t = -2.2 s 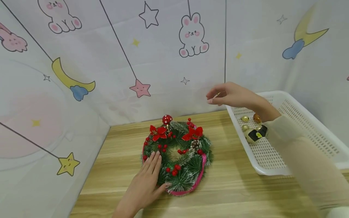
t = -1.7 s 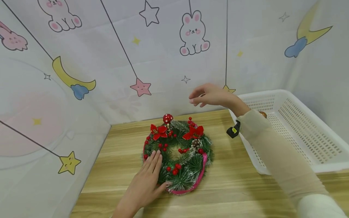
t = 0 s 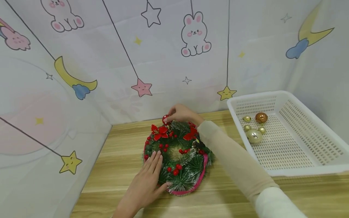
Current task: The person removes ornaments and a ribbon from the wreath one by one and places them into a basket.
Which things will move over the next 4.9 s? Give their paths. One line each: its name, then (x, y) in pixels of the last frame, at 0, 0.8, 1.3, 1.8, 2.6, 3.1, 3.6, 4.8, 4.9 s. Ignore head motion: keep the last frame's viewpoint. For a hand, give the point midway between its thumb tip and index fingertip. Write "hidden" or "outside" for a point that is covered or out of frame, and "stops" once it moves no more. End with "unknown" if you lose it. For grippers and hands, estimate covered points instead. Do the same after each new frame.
red ball ornament with white dots: (166, 120) (165, 124) (166, 130) (172, 125) (213, 119) (238, 119) (262, 123) (270, 136) (269, 136)
right hand: (164, 118) (161, 126) (162, 132) (166, 129) (207, 120) (233, 121) (255, 124) (263, 136) (264, 137)

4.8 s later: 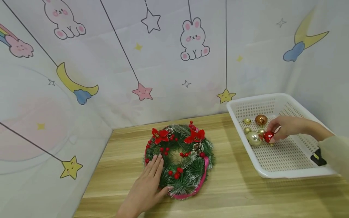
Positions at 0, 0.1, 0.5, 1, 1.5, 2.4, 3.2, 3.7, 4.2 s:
pink ribbon: (199, 187) (199, 187) (199, 187) (199, 187) (199, 187) (199, 187) (199, 187) (187, 192) (183, 192)
right hand: (263, 138) (264, 138) (263, 138) (260, 133) (248, 132) (208, 177) (192, 198) stops

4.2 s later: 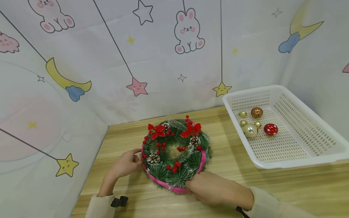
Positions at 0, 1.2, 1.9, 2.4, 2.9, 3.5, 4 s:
pink ribbon: (178, 190) (165, 130) (157, 115) (161, 118) (169, 109) (189, 97) (205, 84)
left hand: (140, 154) (130, 122) (150, 103) (156, 108) (158, 129) (160, 158) (160, 158)
right hand: (190, 193) (183, 129) (160, 109) (157, 112) (166, 102) (191, 86) (206, 70)

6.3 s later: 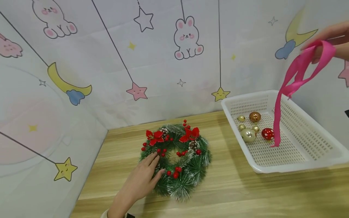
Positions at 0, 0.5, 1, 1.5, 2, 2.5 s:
pink ribbon: (294, 78) (283, 105) (272, 120) (267, 132) (266, 138) (265, 146)
right hand: (299, 53) (284, 82) (269, 102) (262, 115) (260, 128) (260, 139)

